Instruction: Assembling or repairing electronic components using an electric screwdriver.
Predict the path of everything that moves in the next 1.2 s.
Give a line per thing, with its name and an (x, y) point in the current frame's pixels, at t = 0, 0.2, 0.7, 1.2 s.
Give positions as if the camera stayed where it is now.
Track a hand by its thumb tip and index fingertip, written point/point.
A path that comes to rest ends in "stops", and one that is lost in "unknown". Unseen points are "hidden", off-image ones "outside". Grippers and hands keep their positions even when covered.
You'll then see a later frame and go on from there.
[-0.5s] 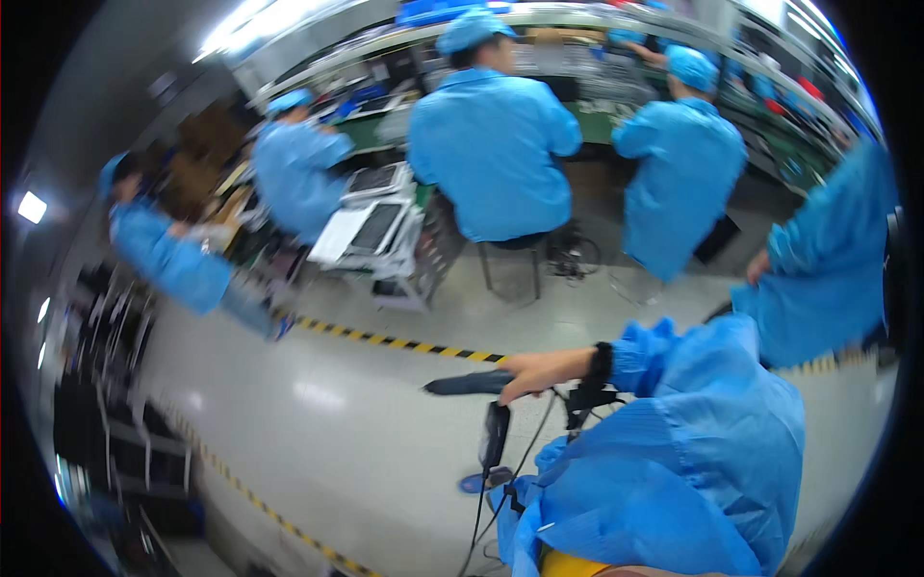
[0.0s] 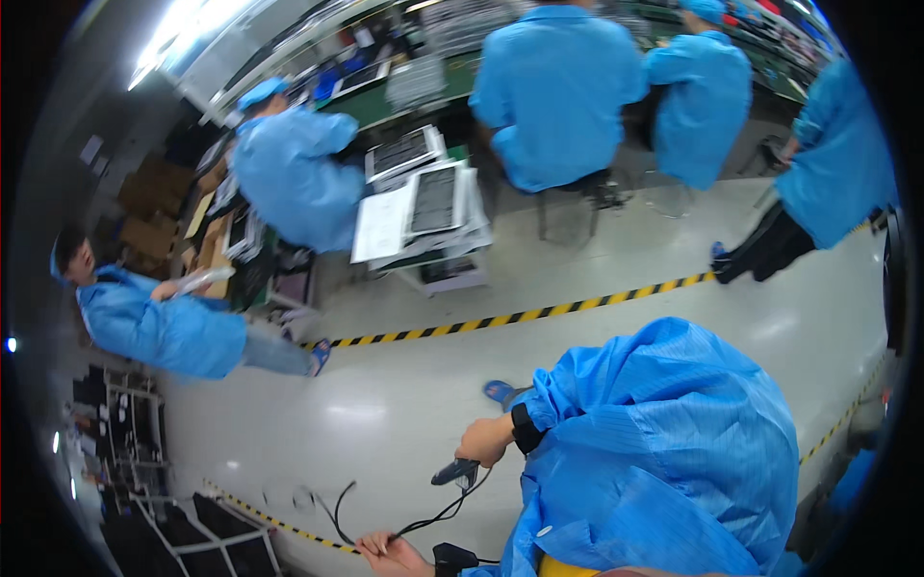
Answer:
black corded electric screwdriver: (458, 469) (375, 484) (254, 470) (193, 446)
left hand: (365, 548)/(372, 555) (289, 509)/(290, 510) (211, 493)/(213, 491) (171, 445)/(174, 444)
right hand: (488, 458)/(475, 457) (398, 465)/(383, 470) (260, 454)/(252, 468) (196, 452)/(192, 437)

